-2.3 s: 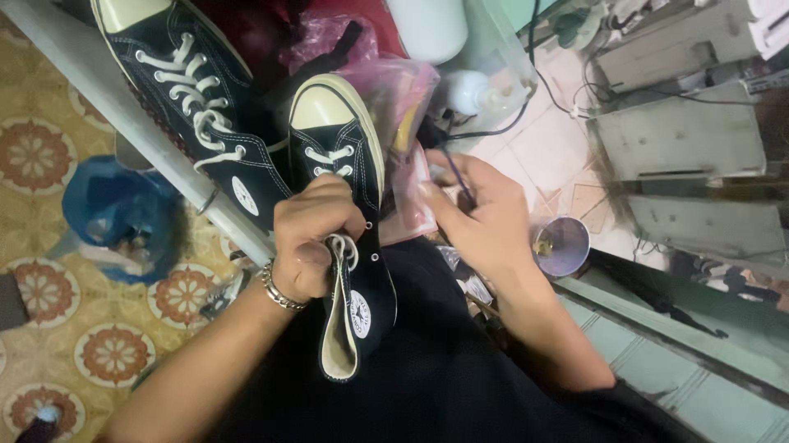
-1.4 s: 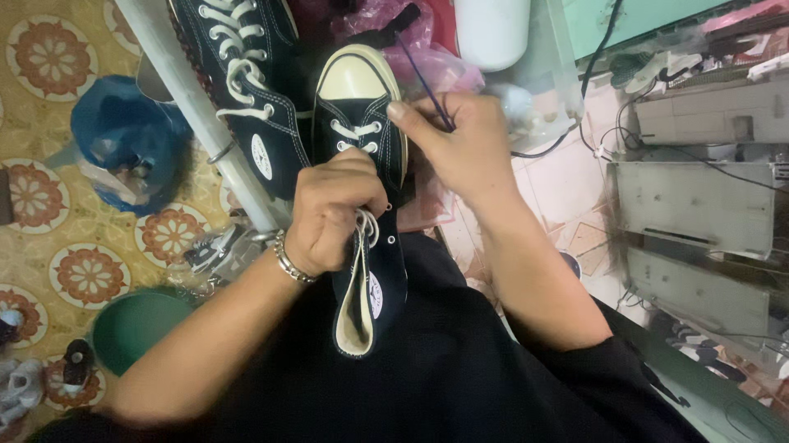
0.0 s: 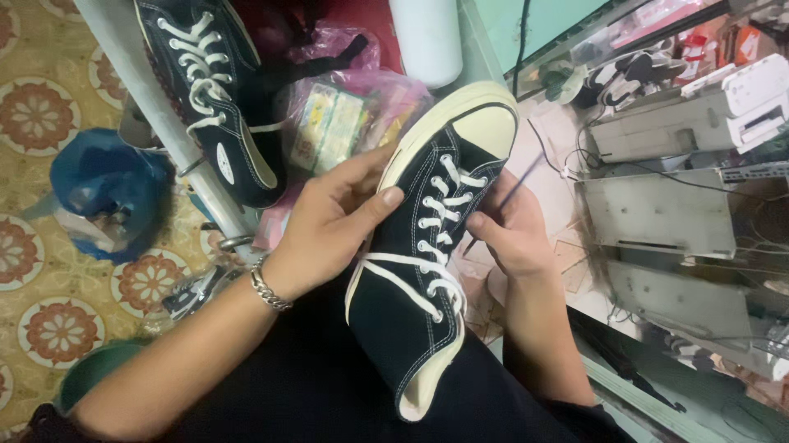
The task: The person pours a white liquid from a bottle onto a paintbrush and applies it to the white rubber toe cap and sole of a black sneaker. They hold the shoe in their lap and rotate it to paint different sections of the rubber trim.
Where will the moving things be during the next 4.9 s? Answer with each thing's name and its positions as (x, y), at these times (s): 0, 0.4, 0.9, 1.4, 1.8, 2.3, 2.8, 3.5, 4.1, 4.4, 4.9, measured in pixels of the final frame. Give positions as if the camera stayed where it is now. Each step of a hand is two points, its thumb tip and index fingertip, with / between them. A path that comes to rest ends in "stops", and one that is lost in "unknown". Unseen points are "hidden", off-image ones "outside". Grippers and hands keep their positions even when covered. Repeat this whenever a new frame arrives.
black high-top sneaker: (425, 240) (411, 234) (371, 200) (332, 225) (321, 178) (326, 167) (324, 144) (321, 156) (331, 156) (342, 155) (343, 156)
thin blue paintbrush: (505, 199) (490, 204) (521, 164) (558, 117) (591, 104) (553, 83) (515, 80) (590, 114) (542, 171) (524, 198) (444, 219)
left hand: (396, 195)/(395, 143) (364, 220)/(365, 149) (324, 207)/(263, 116) (203, 232)/(215, 195) (350, 259)/(313, 209) (364, 230)/(310, 252) (364, 138)/(374, 115) (253, 243)/(179, 265) (320, 225)/(369, 177) (331, 224)/(368, 177) (346, 224)/(364, 181)
right hand: (469, 216)/(464, 154) (456, 219)/(445, 153) (439, 250)/(429, 160) (478, 192)/(481, 109) (602, 80)/(532, 78) (532, 67)/(544, 72) (503, 70)/(515, 79) (605, 108)/(615, 123) (541, 162)/(557, 165) (505, 178)/(523, 195) (422, 195)/(441, 219)

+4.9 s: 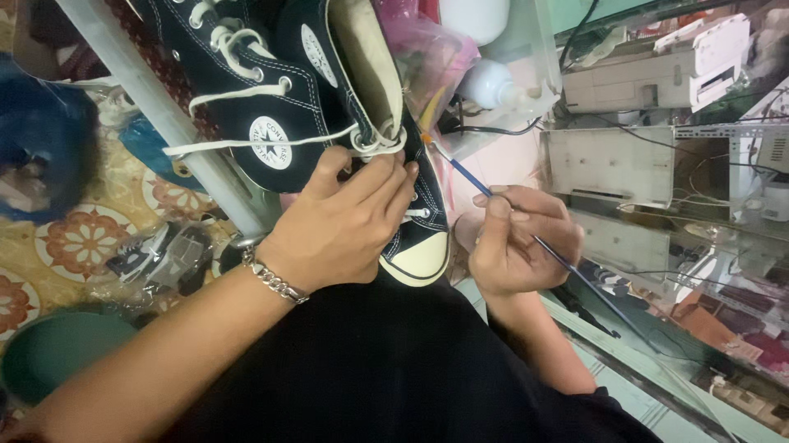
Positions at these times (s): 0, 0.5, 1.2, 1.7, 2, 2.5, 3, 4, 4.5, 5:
thin blue paintbrush: (524, 226) (489, 238) (504, 239) (526, 226) (510, 227) (494, 224) (545, 222) (501, 226) (512, 241) (527, 232)
left hand: (386, 216)/(408, 166) (387, 216)/(408, 167) (388, 210)/(404, 165) (388, 213)/(403, 170) (389, 210)/(404, 168) (393, 209)/(404, 169) (390, 216)/(407, 164) (391, 205)/(400, 174) (387, 209)/(395, 179) (390, 206)/(403, 168)
right hand: (498, 197)/(518, 224) (460, 203)/(479, 230) (477, 199)/(487, 221) (493, 198)/(510, 220) (475, 199)/(486, 223) (466, 192)/(469, 215) (493, 180)/(505, 213) (473, 201)/(475, 213) (473, 206)/(489, 229) (479, 191)/(491, 219)

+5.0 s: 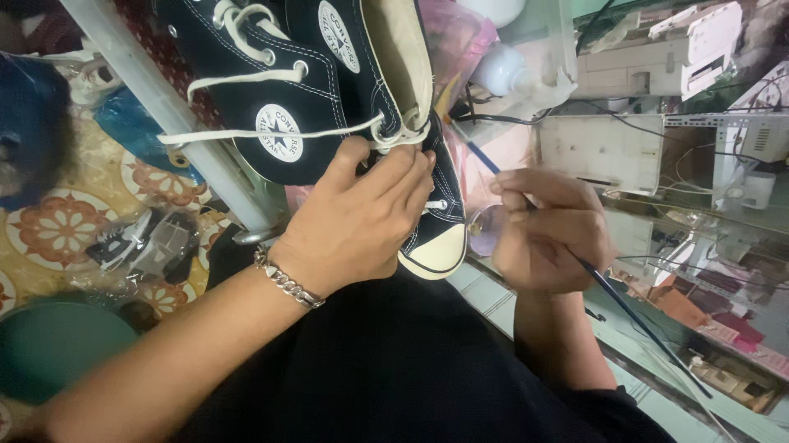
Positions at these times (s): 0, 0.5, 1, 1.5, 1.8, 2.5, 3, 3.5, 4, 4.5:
black high-top sneaker: (398, 122) (395, 121) (396, 123) (394, 122) (395, 122) (396, 120) (394, 120) (392, 123) (390, 141) (389, 142)
thin blue paintbrush: (557, 234) (525, 223) (531, 228) (554, 235) (532, 233) (524, 241) (604, 219) (611, 206) (713, 176) (720, 3)
left hand: (406, 202)/(420, 162) (408, 198)/(416, 166) (404, 198)/(414, 171) (399, 206)/(420, 161) (401, 204)/(419, 162) (400, 202)/(417, 167) (400, 209)/(431, 153) (402, 204)/(440, 153) (394, 229)/(453, 150) (386, 230)/(454, 159)
right hand: (506, 190)/(519, 219) (491, 185)/(501, 213) (503, 189)/(506, 221) (514, 193)/(524, 223) (497, 197)/(506, 225) (500, 214)/(500, 235) (571, 187)/(605, 220) (585, 178)/(607, 206) (688, 137)/(710, 146) outside

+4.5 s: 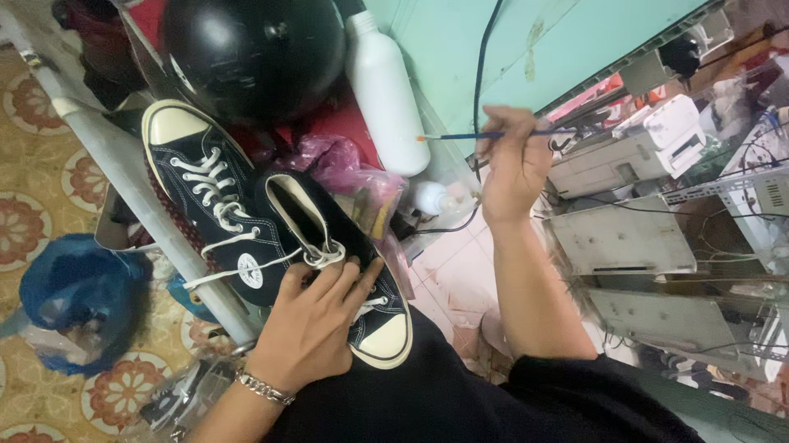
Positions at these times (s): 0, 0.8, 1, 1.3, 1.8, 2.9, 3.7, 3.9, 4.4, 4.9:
thin blue paintbrush: (505, 134) (501, 172) (500, 176) (515, 198) (468, 220) (463, 216) (458, 226) (459, 233) (455, 244) (468, 256)
left hand: (342, 325)/(378, 260) (338, 316)/(378, 261) (341, 313)/(379, 266) (345, 308)/(379, 261) (344, 294)/(369, 264) stops
right hand: (520, 122)/(487, 115) (478, 158)/(482, 162) (477, 161)/(469, 168) (512, 189)/(525, 186) (456, 214)/(458, 211) (447, 206)/(450, 207) (435, 215)/(441, 219) (427, 220)/(440, 224) (418, 234)/(437, 238) (428, 236)/(438, 243)

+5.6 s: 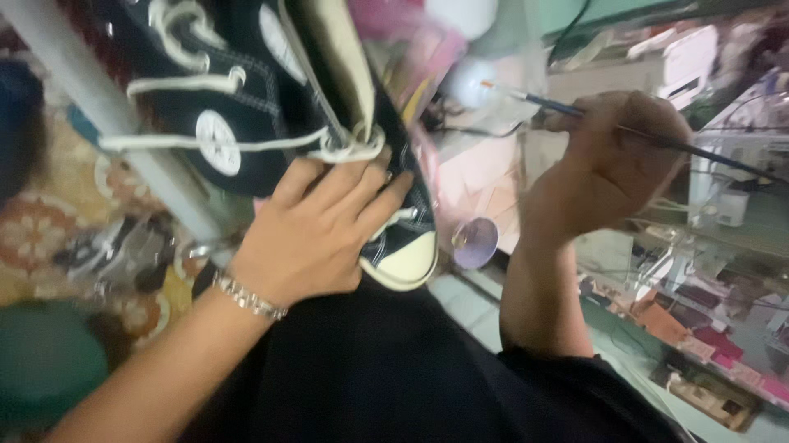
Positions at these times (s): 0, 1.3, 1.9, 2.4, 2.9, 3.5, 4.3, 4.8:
thin blue paintbrush: (629, 132) (636, 102) (595, 160) (574, 188) (570, 199) (566, 192) (582, 204) (540, 160)
left hand: (345, 222)/(400, 183) (346, 233)/(411, 191) (355, 233)/(407, 184) (352, 228)/(406, 183) (352, 229)/(404, 182) (354, 229)/(406, 181) (355, 233)/(405, 183) (348, 221)/(380, 214)
right hand: (611, 103)/(620, 106) (622, 81)/(622, 87) (555, 150)/(572, 151) (500, 164)/(522, 174) (493, 170)/(518, 180) (489, 168)/(514, 179) (501, 167)/(523, 181) (477, 166)/(497, 163)

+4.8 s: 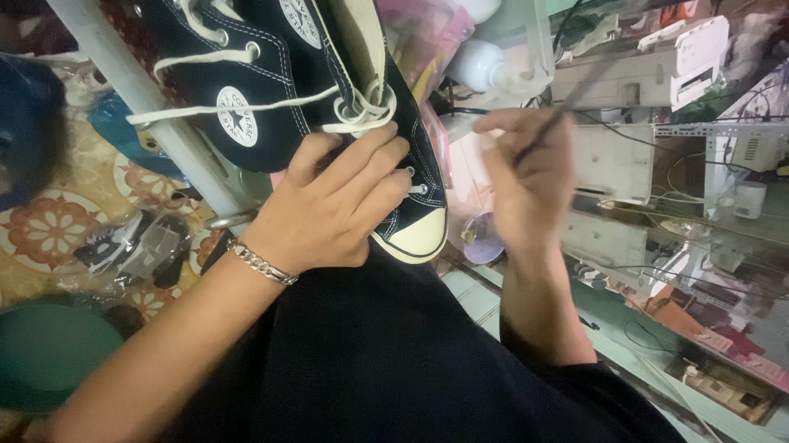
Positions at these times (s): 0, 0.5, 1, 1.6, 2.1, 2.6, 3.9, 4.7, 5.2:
black high-top sneaker: (364, 111) (364, 109) (365, 108) (360, 105) (381, 105) (351, 119) (351, 117) (340, 117) (338, 116)
thin blue paintbrush: (549, 127) (543, 103) (515, 96) (528, 87) (712, 147) (613, 52) (581, 83) (544, 83) (536, 77)
left hand: (364, 185)/(394, 180) (361, 193)/(394, 182) (362, 193)/(395, 180) (362, 196)/(397, 181) (417, 145)/(388, 121) (341, 88)/outside (314, 96)/outside (312, 105)/outside (310, 108)/outside
right hand: (487, 135)/(506, 132) (462, 131)/(511, 137) (442, 147)/(497, 138) (456, 150)/(479, 132) (696, 136)/(672, 122) (575, 15)/(583, 15) (550, 70)/(580, 60) (494, 79)/(520, 67) (487, 72)/(510, 59)

